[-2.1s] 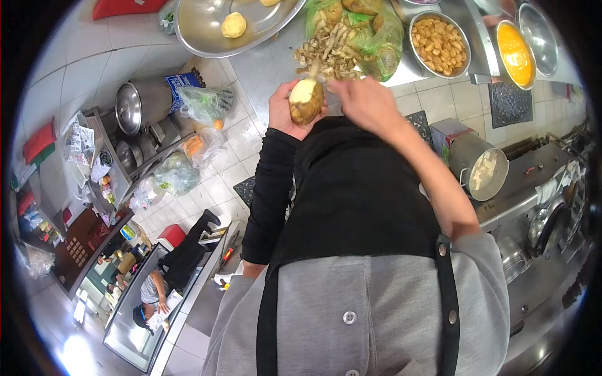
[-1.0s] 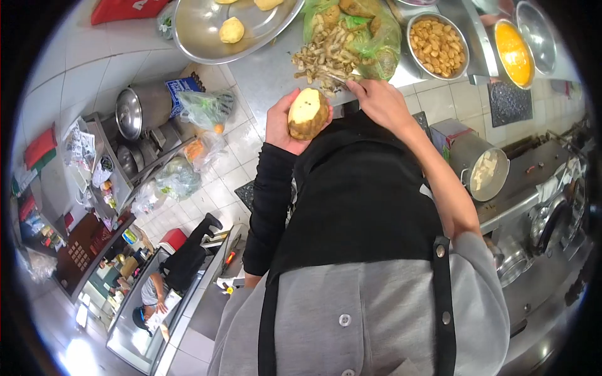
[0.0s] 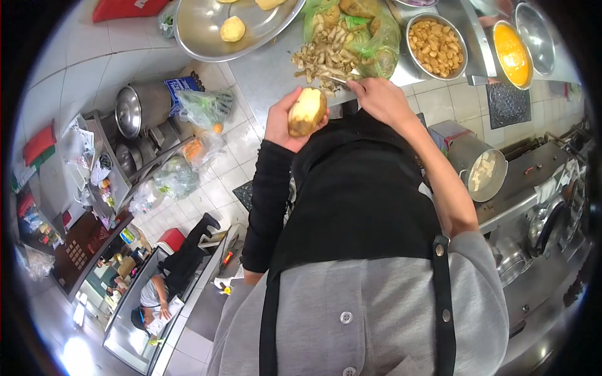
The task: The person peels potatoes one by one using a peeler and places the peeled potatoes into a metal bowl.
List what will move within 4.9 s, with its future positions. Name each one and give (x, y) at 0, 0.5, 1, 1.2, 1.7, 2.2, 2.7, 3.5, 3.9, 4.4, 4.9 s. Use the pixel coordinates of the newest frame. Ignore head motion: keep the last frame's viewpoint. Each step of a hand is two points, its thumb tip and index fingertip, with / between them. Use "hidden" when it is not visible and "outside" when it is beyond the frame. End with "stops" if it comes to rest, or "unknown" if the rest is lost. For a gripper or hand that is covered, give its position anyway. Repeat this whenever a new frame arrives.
metal vegetable peeler: (334, 79) (315, 93) (304, 111) (328, 79) (329, 71) (339, 72) (301, 108) (332, 71) (313, 88) (317, 80) (311, 96)
left hand: (294, 85)/(316, 88) (296, 86)/(318, 93) (294, 83)/(314, 90) (296, 87)/(317, 97) (292, 88)/(316, 92) (294, 88)/(315, 95) (294, 79)/(318, 81) (292, 85)/(319, 87) (291, 85)/(318, 84) (307, 105)/(318, 91) (324, 116)/(315, 88)
right hand: (350, 83)/(361, 91) (335, 100)/(353, 110) (325, 114)/(341, 119) (346, 82)/(359, 93) (342, 80)/(355, 95) (355, 75)/(371, 89) (324, 111)/(340, 115) (347, 78)/(358, 91) (334, 95)/(347, 102) (336, 89)/(348, 101) (331, 105)/(347, 110)

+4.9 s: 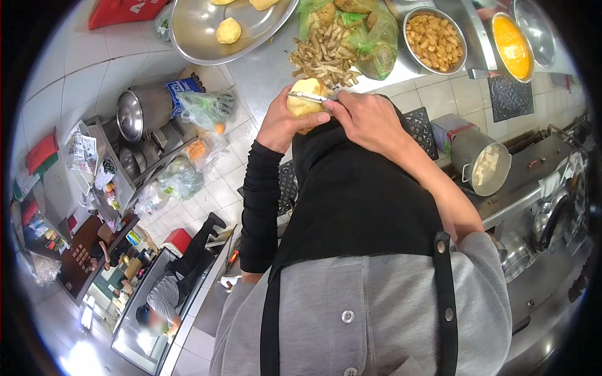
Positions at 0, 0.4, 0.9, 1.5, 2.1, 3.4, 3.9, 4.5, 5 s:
metal vegetable peeler: (309, 96) (323, 78) (304, 95) (329, 68) (312, 83) (315, 86) (313, 96) (312, 92) (321, 87)
left hand: (322, 115)/(313, 87) (322, 115)/(313, 93) (323, 118)/(312, 94) (321, 119)/(319, 93) (320, 115)/(318, 101) (326, 113)/(313, 97) (321, 121)/(313, 104) (327, 124)/(312, 95) (311, 120)/(298, 100)
right hand: (329, 105)/(345, 108) (342, 86)/(353, 99) (329, 98)/(347, 101) (344, 78)/(357, 89) (330, 89)/(347, 96) (332, 96)/(346, 105) (334, 105)/(350, 112) (330, 100)/(348, 113) (337, 99)/(353, 112)

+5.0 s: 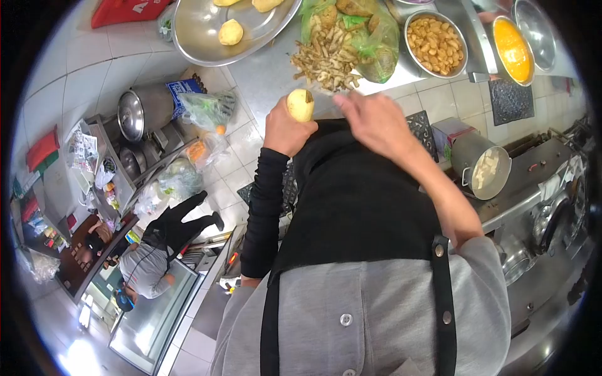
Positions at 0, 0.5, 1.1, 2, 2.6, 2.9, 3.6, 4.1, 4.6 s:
oblong potato, peeled yellow: (300, 105) (309, 106) (307, 105) (307, 101) (296, 84) (300, 88) (305, 101) stops
metal vegetable peeler: (322, 90) (325, 87) (328, 87) (282, 139) (230, 209) (344, 67) (322, 81) (314, 87) (303, 100)
left hand: (311, 123)/(299, 102) (324, 123)/(319, 114) (316, 115)/(302, 90) (322, 110)/(300, 86) (282, 89)/(283, 66) (317, 96)/(309, 74) (316, 117)/(319, 98) (315, 121)/(322, 98) (326, 116)/(322, 100)
right hand: (338, 102)/(354, 115) (342, 96)/(357, 109) (345, 100)/(362, 111) (238, 319)/(243, 287) (268, 213)/(317, 188) (365, 82)/(380, 101) (338, 93)/(351, 105) (330, 96)/(343, 104) (326, 107)/(343, 111)

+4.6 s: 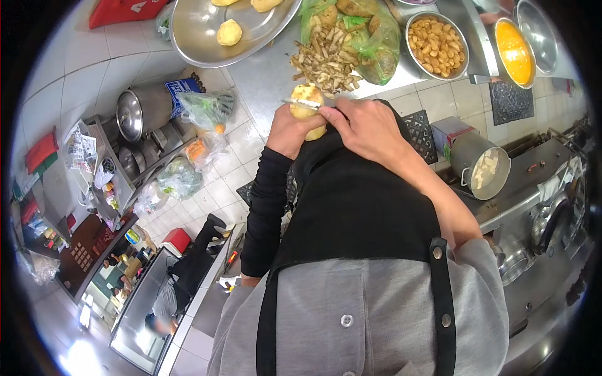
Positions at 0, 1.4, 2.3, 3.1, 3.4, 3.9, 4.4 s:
oblong potato, peeled yellow: (308, 107) (307, 120) (302, 118) (301, 111) (305, 115) (297, 108) (296, 109)
metal vegetable peeler: (303, 103) (316, 96) (307, 109) (325, 87) (329, 88) (332, 78) (304, 94)
left hand: (325, 119)/(322, 103) (317, 129)/(318, 117) (321, 131)/(317, 119) (318, 117)/(312, 97) (325, 122)/(319, 112) (317, 114)/(309, 91) (322, 123)/(313, 106)
right hand: (326, 111)/(343, 115) (333, 103)/(346, 113) (328, 117)/(345, 123) (341, 95)/(354, 109) (346, 93)/(362, 104) (344, 83)/(355, 103) (326, 103)/(345, 109)

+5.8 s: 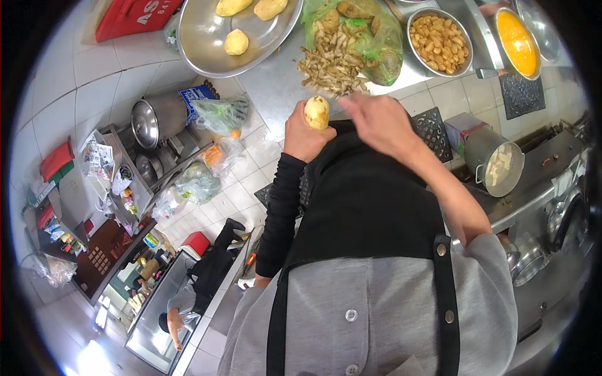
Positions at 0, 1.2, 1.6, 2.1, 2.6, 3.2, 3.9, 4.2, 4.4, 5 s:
oblong potato, peeled yellow: (317, 113) (255, 36) (249, 28) stops
brown-skinned potato: (328, 21) (328, 21) hidden hidden hidden hidden hidden hidden (344, 29) (340, 36)
metal vegetable peeler: (328, 95) (360, 75) (409, 53) (419, 53) (420, 48) (421, 39) (429, 44) (428, 46) (417, 47) (353, 81)
left hand: (329, 130)/(317, 110) (262, 46)/(239, 48) (338, 49)/(332, 29) (354, 42)/(337, 19) (341, 33)/(322, 16) (353, 24)/(335, 8) (351, 45)/(326, 12) (353, 38)/(330, 20) (348, 43)/(332, 23) (344, 38)/(321, 21)
right hand: (345, 100)/(357, 112) (370, 75)/(380, 87) (413, 65)/(413, 92) (427, 66)/(420, 92) (429, 64)/(423, 90) (428, 53)/(420, 76) (435, 63)/(427, 90) (434, 66)/(426, 88) (420, 65)/(419, 80) (195, 349)/(189, 329)

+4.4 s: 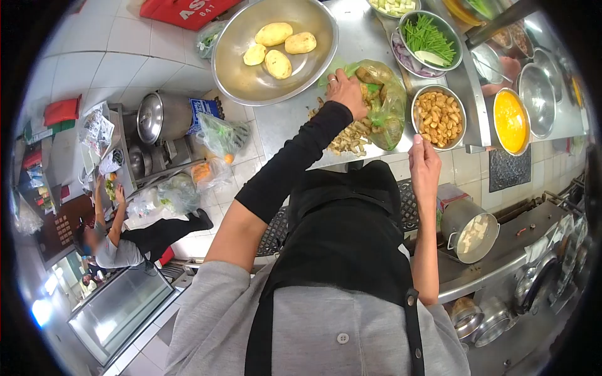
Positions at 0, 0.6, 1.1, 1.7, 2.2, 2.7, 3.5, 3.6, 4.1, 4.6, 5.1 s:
brown-skinned potato: (359, 91) (356, 99) (334, 115) (337, 115) (313, 129) (325, 139) (311, 155) (313, 155) (307, 157) (307, 160) (309, 153)
metal vegetable peeler: (417, 120) (357, 142) (274, 177) (398, 121) (358, 127) (322, 146) (335, 142) (320, 153) (325, 142) (337, 135) (318, 145)
left hand: (359, 105)/(351, 82) (359, 102)/(344, 81) (330, 108)/(327, 96) (343, 121)/(330, 102) (296, 110)/(323, 107) (313, 116)/(337, 123) (305, 131)/(323, 139) (304, 131)/(323, 138) (302, 134)/(319, 141) (300, 137)/(316, 145) (296, 134)/(316, 138)
right hand: (416, 137)/(412, 150) (177, 335)/(175, 315) (287, 184)/(305, 181) (404, 140)/(412, 154) (369, 142)/(376, 149) (339, 155)/(349, 156) (348, 150)/(356, 161) (337, 164)/(347, 171) (340, 153)/(350, 163) (348, 142)/(357, 154) (334, 153)/(340, 162)

